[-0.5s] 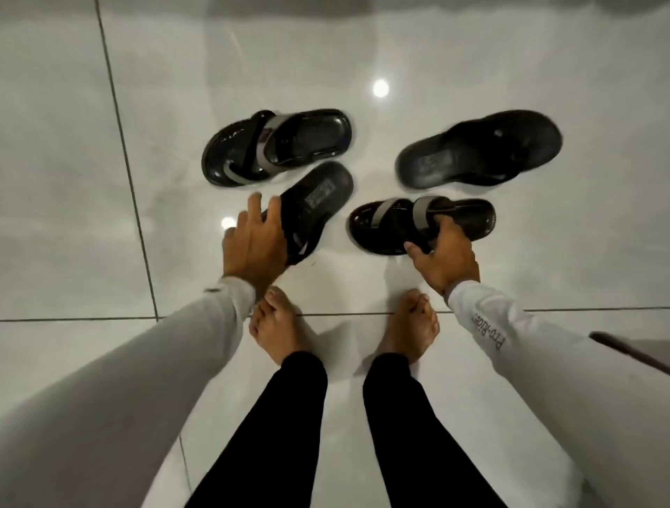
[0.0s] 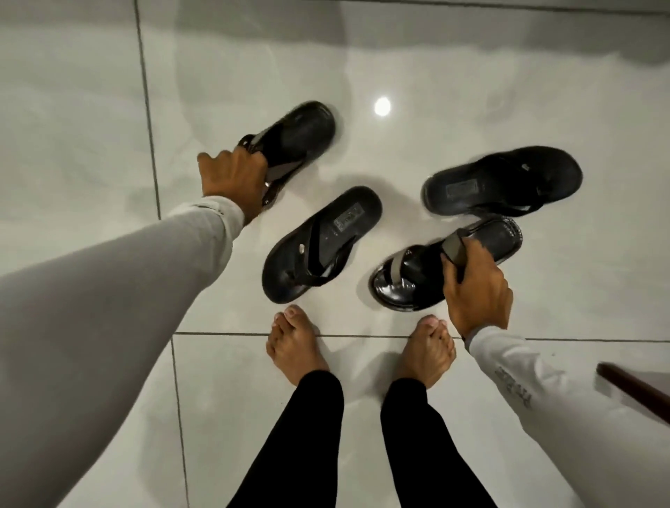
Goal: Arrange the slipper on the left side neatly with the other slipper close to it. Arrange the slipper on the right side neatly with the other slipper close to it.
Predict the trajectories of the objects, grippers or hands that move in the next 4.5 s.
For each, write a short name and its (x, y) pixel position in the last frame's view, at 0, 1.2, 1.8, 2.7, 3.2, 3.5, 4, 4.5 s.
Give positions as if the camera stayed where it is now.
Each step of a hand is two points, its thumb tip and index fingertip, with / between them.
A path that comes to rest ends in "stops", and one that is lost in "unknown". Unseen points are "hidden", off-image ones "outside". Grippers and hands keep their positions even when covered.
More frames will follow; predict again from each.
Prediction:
black sandal with grey straps: (283, 151) (182, 165) (185, 97) stops
black sandal with grey straps: (444, 263) (237, 170) (241, 95) (246, 93) stops
black flip-flop: (321, 244) (321, 244) (321, 244) (325, 236) (361, 217) (394, 211) (396, 211) (449, 189)
black flip-flop: (502, 182) (502, 182) (502, 182) (498, 181) (474, 192) (461, 210) (455, 212) (504, 197)
left hand: (257, 181)/(248, 173) (192, 213)/(147, 174) (193, 141)/(146, 106) (311, 235)/(292, 211) (351, 215)/(330, 209) (385, 224)/(368, 217) (406, 255)/(397, 173) (457, 229)/(462, 145)
right hand: (449, 258)/(463, 241) (258, 236)/(258, 165) (256, 163)/(265, 93) (517, 215)/(517, 181) (459, 253)/(465, 220) (456, 272)/(454, 231) (459, 254)/(467, 180) (511, 235)/(522, 160)

